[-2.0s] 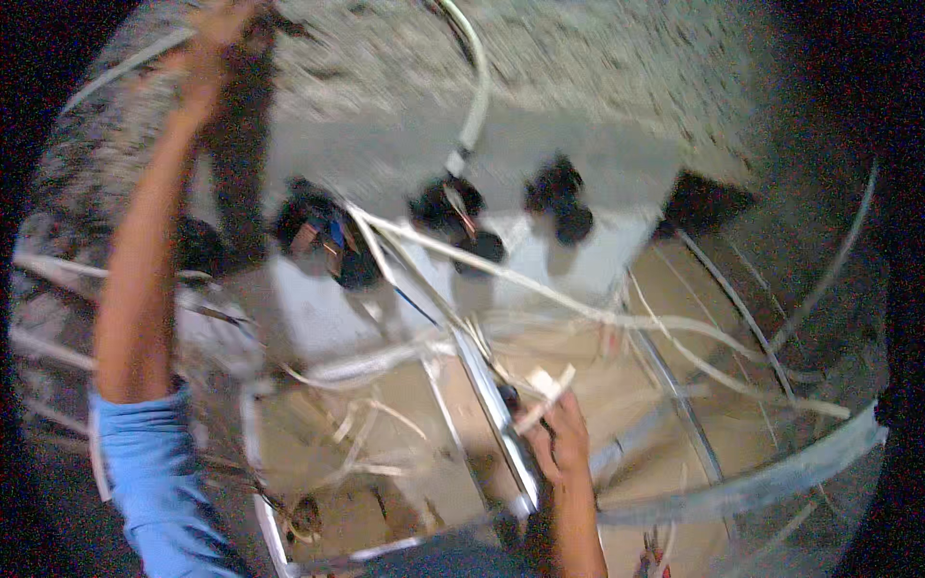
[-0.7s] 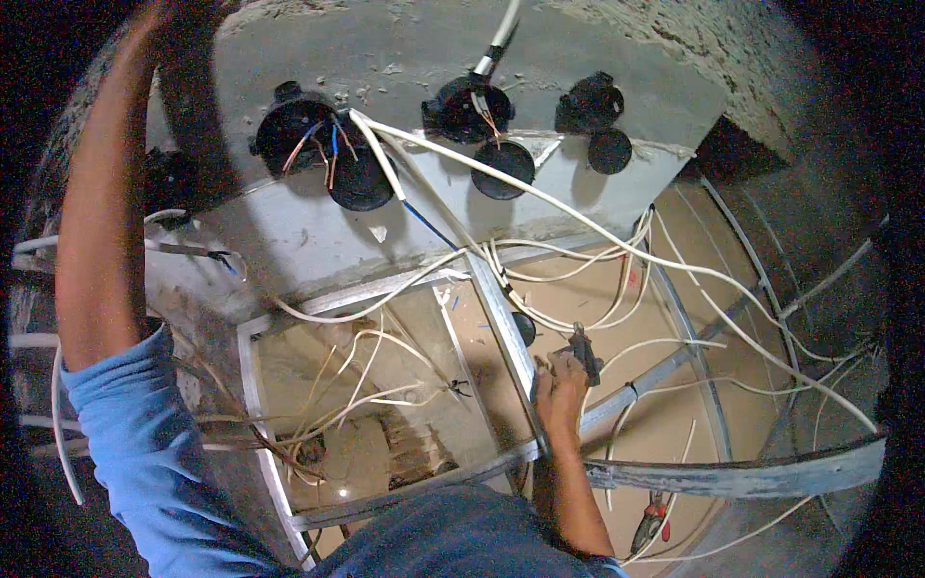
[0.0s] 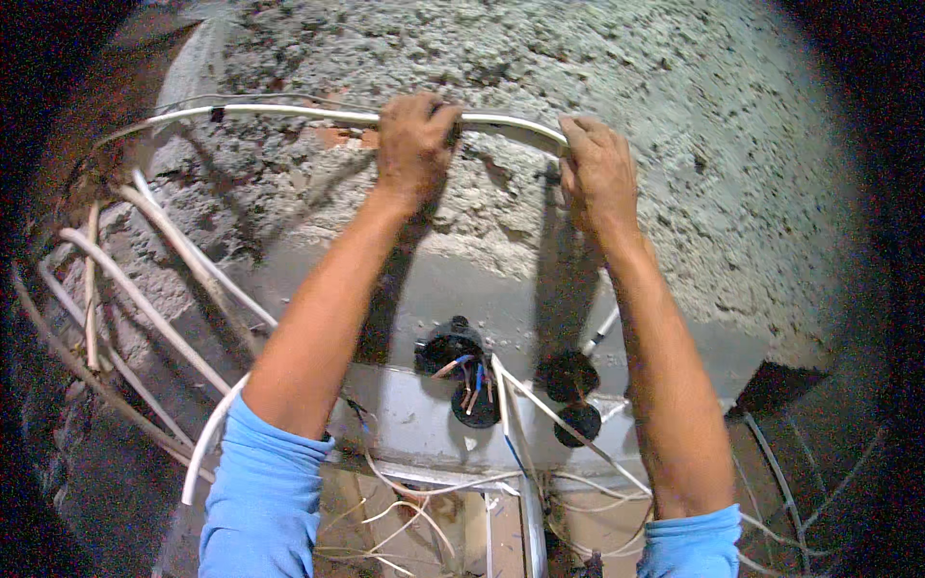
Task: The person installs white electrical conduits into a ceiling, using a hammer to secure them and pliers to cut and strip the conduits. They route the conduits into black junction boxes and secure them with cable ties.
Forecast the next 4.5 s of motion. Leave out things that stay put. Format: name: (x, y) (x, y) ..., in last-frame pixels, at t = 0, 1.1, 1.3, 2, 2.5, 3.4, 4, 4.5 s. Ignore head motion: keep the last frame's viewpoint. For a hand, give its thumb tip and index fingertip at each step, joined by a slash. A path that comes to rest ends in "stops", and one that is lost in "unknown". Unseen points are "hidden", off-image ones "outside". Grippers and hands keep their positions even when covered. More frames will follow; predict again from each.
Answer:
left hand: (454, 128)/(458, 112) (439, 330)/(437, 291) outside outside outside outside outside outside
right hand: (565, 150)/(563, 126) (598, 396)/(596, 372) (671, 441)/(671, 418) (655, 511)/(651, 485) (618, 535)/(613, 522) (462, 574)/(453, 561) outside/(462, 572) outside/(459, 572)

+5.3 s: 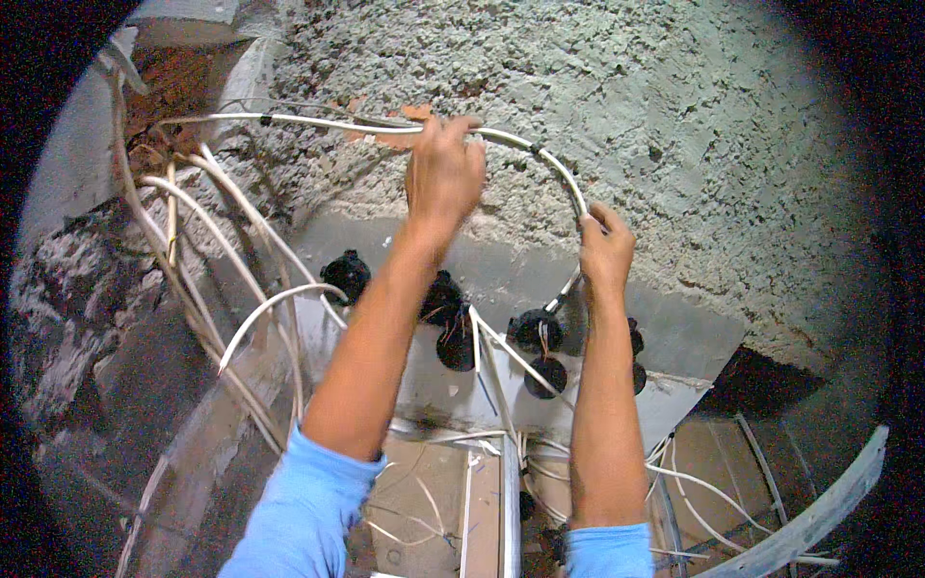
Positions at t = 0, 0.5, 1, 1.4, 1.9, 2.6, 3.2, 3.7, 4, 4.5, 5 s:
long white conduit with black tape bands: (481, 131) (465, 124) (476, 117) (476, 121) (478, 126) (483, 129) (502, 129) (505, 128) (503, 120) (559, 164) (606, 209)
left hand: (474, 140)/(470, 127) (444, 124)/(439, 121) (446, 122)/(443, 116) (449, 127)/(442, 118) (456, 128)/(452, 118) (484, 107)/(479, 106) (500, 114)/(495, 107) (492, 133)/(488, 120) (489, 127)/(483, 123) unknown
right hand: (586, 214)/(591, 204) (584, 207)/(594, 199) (595, 240)/(607, 236) (588, 253)/(599, 247) (544, 165)/(543, 150) (533, 148)/(528, 146) (533, 145)/(525, 138) (530, 146)/(523, 137) (523, 147)/(525, 141) (513, 446)/(523, 433) (556, 554)/(585, 535)

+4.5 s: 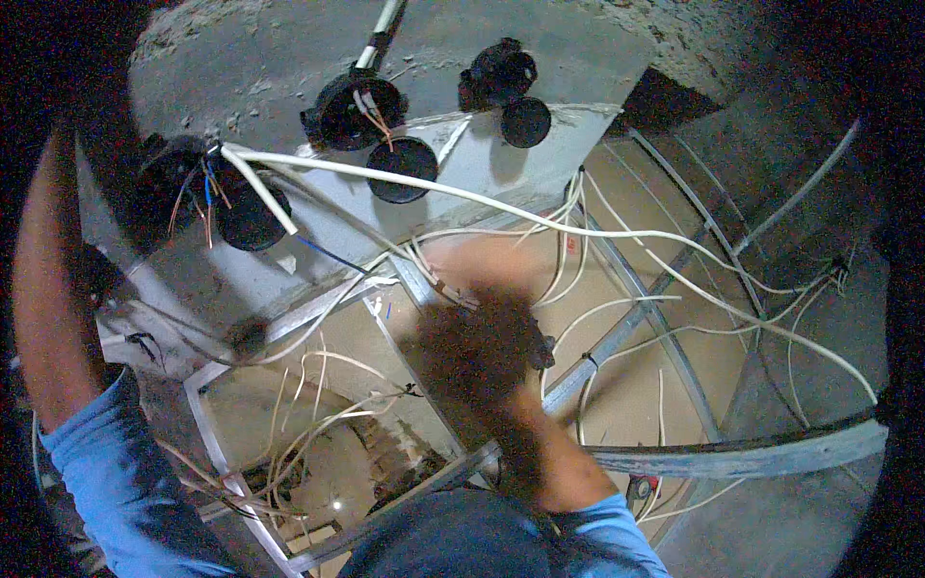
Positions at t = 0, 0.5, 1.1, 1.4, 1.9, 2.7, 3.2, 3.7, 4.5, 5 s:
claw hammer with wooden handle: (538, 358) (538, 358) (492, 373) (499, 371) (173, 428) hidden hidden hidden hidden hidden
right hand: (406, 304)/(410, 277) (523, 348)/(542, 313) (512, 372)/(531, 354) (518, 343)/(519, 349) (521, 272)/(537, 259) unknown

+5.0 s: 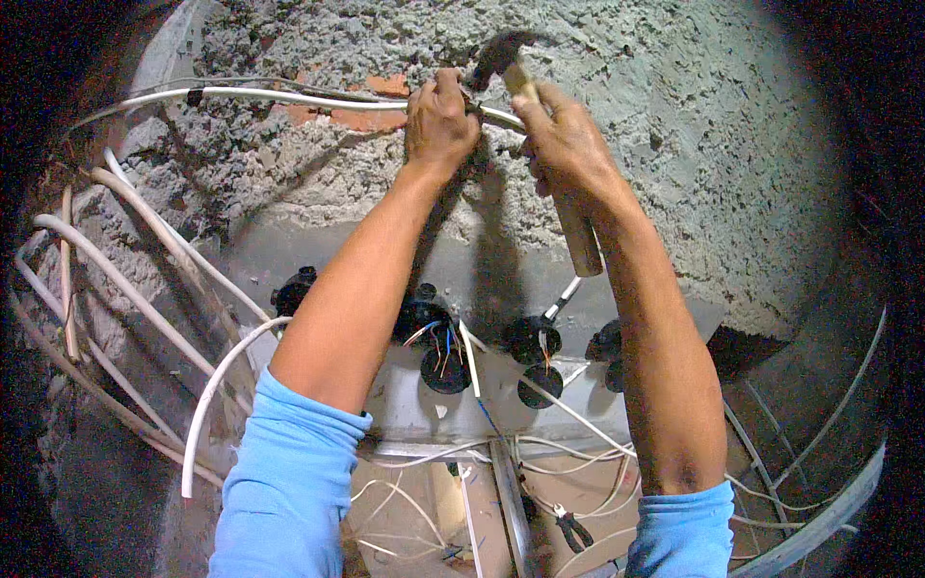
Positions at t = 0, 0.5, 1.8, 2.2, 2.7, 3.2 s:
long white conduit with black tape bands: (448, 108) (445, 106) (595, 265) stops
claw hammer with wooden handle: (546, 144) (561, 135) (551, 564) (566, 558) stops
left hand: (470, 109)/(456, 81) (479, 119)/(457, 87) (513, 317)/(519, 298) (490, 459)/(497, 454) (442, 484)/(447, 480) (515, 501)/(514, 486)
right hand: (526, 93)/(533, 88) (547, 95)/(551, 93) (540, 560)/(564, 547) (553, 547)/(574, 532) (523, 499)/(529, 490) (535, 505)/(541, 499)

